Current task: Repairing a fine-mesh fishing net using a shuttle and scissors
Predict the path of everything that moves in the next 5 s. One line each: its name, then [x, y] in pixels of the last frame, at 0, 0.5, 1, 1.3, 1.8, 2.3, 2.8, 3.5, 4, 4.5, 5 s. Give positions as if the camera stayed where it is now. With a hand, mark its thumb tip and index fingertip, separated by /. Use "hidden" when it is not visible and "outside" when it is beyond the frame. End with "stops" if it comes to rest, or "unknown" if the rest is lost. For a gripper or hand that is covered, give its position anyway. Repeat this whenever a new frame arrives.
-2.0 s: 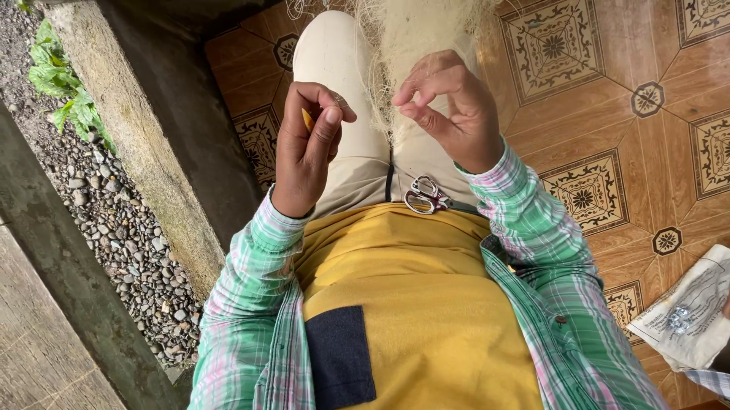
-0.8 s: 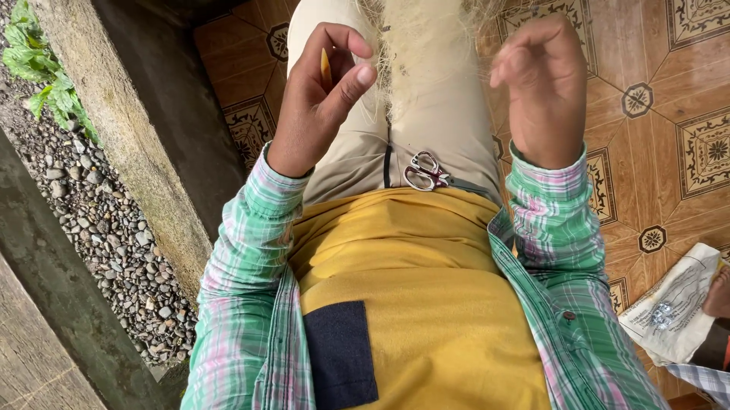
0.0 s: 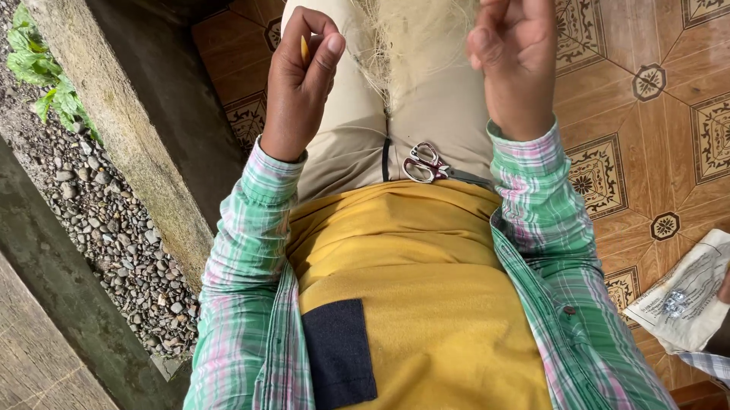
yellow netting shuttle: [306, 55] [286, 63] [269, 84] [270, 91] [269, 101] [275, 102] [289, 109] [290, 113] [293, 115] [305, 102] [270, 102]
left hand: [341, 36]/[331, 50] [340, 60]/[333, 60] [272, 28]/[282, 49] [270, 32]/[280, 53] [275, 43]/[282, 66] [283, 45]/[289, 68] [308, 61]/[310, 79] [310, 67]/[309, 86] [320, 77]/[320, 94] [341, 86]/[339, 99] [305, 55]/[290, 31]
right hand: [475, 29]/outside [458, 36]/[453, 39] [471, 30]/[476, 37] [471, 40]/[469, 44] [459, 45]/[477, 40] [457, 86]/[445, 115] [467, 82]/[437, 74] [448, 65]/[430, 58] [435, 63]/[439, 62] [448, 82]/[453, 81] [443, 98]/[445, 100]

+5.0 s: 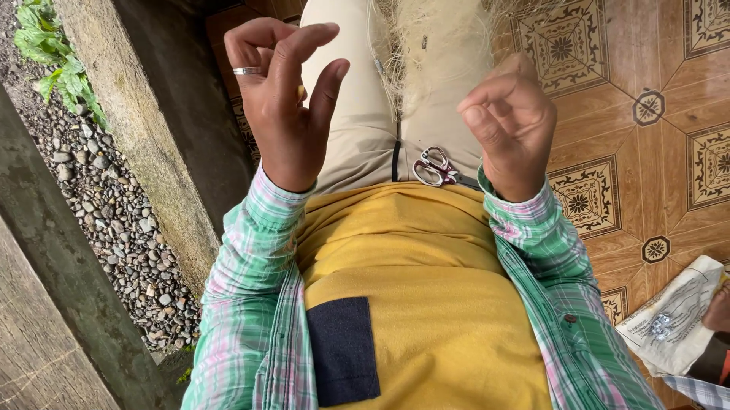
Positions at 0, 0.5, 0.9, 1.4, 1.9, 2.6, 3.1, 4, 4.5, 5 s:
yellow netting shuttle: [301, 95] [364, 145] [375, 132] [376, 143] [338, 143] [349, 152] [349, 152] [340, 162] [344, 161] [376, 152]
left hand: [341, 52]/[329, 27] [448, 147]/[428, 121] [433, 126]/[431, 118] [433, 139]/[421, 120] [425, 132]/[424, 123] [428, 145]/[422, 120] [418, 133]/[417, 128] [411, 140]/[409, 137] [420, 153]/[405, 138] [438, 169]/[434, 172]
right hand: [468, 105]/[468, 107] [453, 125]/[451, 126] [440, 126]/[443, 124] [448, 117]/[447, 118] [439, 129]/[441, 127] [438, 129]/[436, 130] [432, 132]/[432, 132] [425, 144]/[424, 138] [442, 123]/[442, 123] [482, 94]/[479, 92]

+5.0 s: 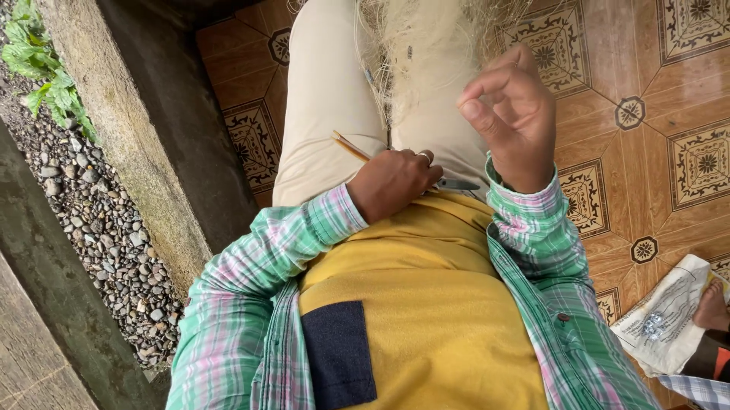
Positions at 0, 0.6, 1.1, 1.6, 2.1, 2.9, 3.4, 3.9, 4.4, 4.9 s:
yellow netting shuttle: [367, 159] [350, 182] [348, 177] [342, 175] [340, 175] [340, 175] [381, 175] [403, 169] [368, 97] [346, 107]
small metal scissors: [440, 182] [418, 179] [419, 171] [416, 165] [412, 165] [410, 164] [445, 206] [455, 200] stops
left hand: [428, 175]/[425, 178] [416, 196]/[411, 166] [418, 187]/[410, 159] [411, 183]/[404, 155] [404, 180]/[403, 156] [396, 183]/[399, 156] [427, 197]/[453, 187] [461, 196]/[456, 179] [437, 66]/[426, 65] [436, 97]/[392, 67]
right hand: [466, 101]/[463, 100] [484, 120]/[483, 120] [466, 135]/[472, 134] [465, 146]/[458, 132] [461, 145]/[455, 131] [454, 138]/[455, 129] [520, 76]/[505, 79] [549, 77]/[542, 80] [529, 101]/[523, 106] [524, 104]/[522, 107]

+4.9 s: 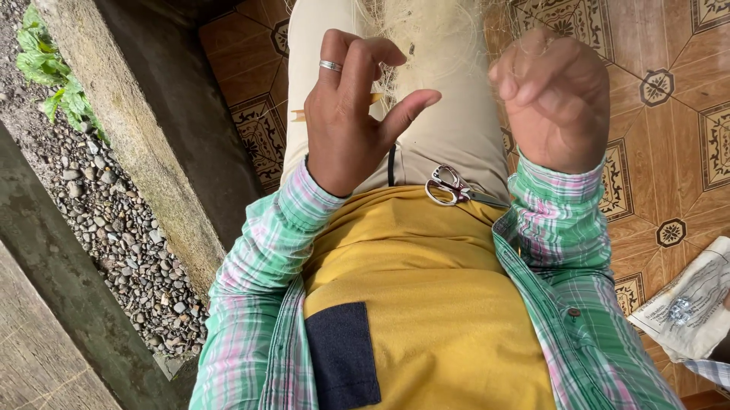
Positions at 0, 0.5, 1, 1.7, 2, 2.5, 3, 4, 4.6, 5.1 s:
yellow netting shuttle: [341, 106] [373, 89] [351, 117] [352, 137] [338, 136] [344, 134] [343, 124] [333, 157] [335, 185] [321, 177]
fine-mesh fishing net: [428, 34] [429, 35] [430, 38] [410, 50] [407, 54] [407, 50] [407, 38] [409, 42] [410, 45] [411, 48]
left hand: [437, 91]/[388, 61] [414, 70]/[407, 75] [396, 101]/[389, 104] [391, 116]/[387, 119] [373, 112]/[370, 113] [378, 113]/[377, 115] [388, 109]/[380, 101] [399, 154]/[396, 139] [398, 169]/[384, 136] [384, 153]/[388, 150]
right hand: [534, 93]/[531, 96] [517, 86]/[528, 99] [502, 66]/[468, 74] [454, 94]/[396, 96] [413, 144]/[400, 115] [412, 142]/[410, 137] [414, 142]/[409, 143] [404, 150]/[403, 150] [416, 140]/[408, 140] [409, 147]/[404, 143]

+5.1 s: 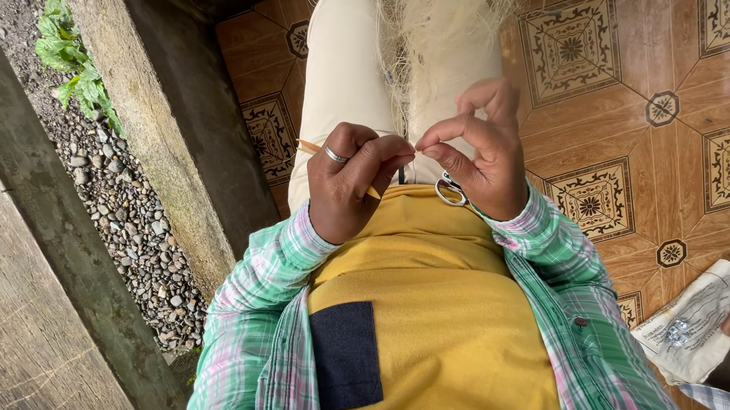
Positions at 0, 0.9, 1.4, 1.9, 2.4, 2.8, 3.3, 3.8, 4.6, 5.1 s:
yellow netting shuttle: [339, 169] [340, 173] [347, 176] [399, 166] [361, 171] [363, 169] [360, 169] [358, 169] [367, 171] [409, 169]
small metal scissors: [462, 194] [462, 194] [462, 194] [469, 189] [423, 164] [434, 161] [431, 155] [429, 154] [432, 165] [467, 203]
fine-mesh fishing net: [436, 48] [439, 50] [439, 54] [452, 41] [446, 44] [447, 46] [441, 44] [440, 43] [443, 42] [437, 41]
left hand: [402, 149]/[406, 146] [408, 157]/[410, 151] [415, 163]/[421, 160] [451, 186]/[456, 187] [422, 175]/[416, 147] [431, 174]/[425, 143] [425, 166]/[422, 141] [421, 170]/[421, 143] [420, 172]/[427, 149] [458, 190]/[465, 190]
right hand: [428, 143]/[422, 140] [428, 157]/[421, 151] [441, 135]/[435, 137] [484, 81]/[490, 81] [497, 92]/[496, 91] [498, 108]/[492, 109] [486, 128]/[478, 116] [485, 124]/[485, 118] [469, 104]/[471, 106] [488, 49]/[494, 53]

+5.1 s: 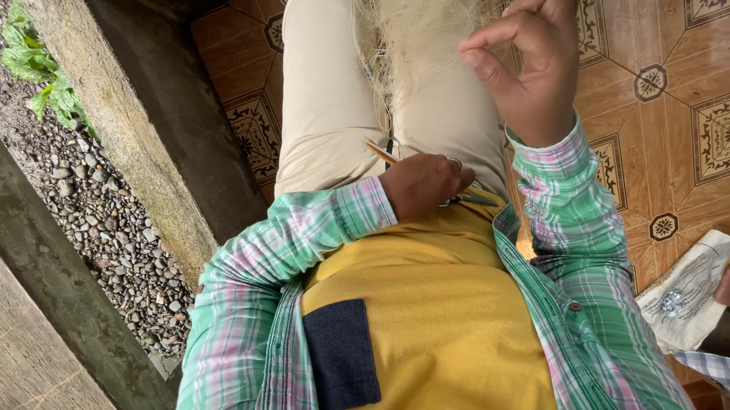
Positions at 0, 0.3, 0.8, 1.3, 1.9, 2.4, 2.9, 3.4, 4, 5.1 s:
yellow netting shuttle: [397, 165] [395, 160] [330, 57] [338, 52] [298, 117] [280, 98] [267, 78] [280, 93] [310, 99] [334, 120]
fine-mesh fishing net: [413, 34] [416, 35] [416, 37] [420, 41] [415, 47] [419, 37] [422, 42] [420, 39] [403, 44] [422, 48]
left hand: [447, 183]/[454, 182] [455, 183]/[459, 184] [383, 60]/[365, 54] [389, 39]/[382, 47] [299, 64]/[288, 44] [305, 74]/[330, 84] [278, 19]/[291, 29] [295, 35]/[304, 41] [333, 52]/[346, 51] [342, 65]/[347, 79]
right hand: [466, 41]/[473, 43] [481, 57]/[486, 56] [477, 90]/[475, 85] [464, 92]/[462, 78] [491, 60]/[478, 68] [488, 39]/[532, 12] [460, 72]/[498, 24] [441, 73]/[503, 85] [437, 143]/[492, 102] [456, 151]/[510, 103]

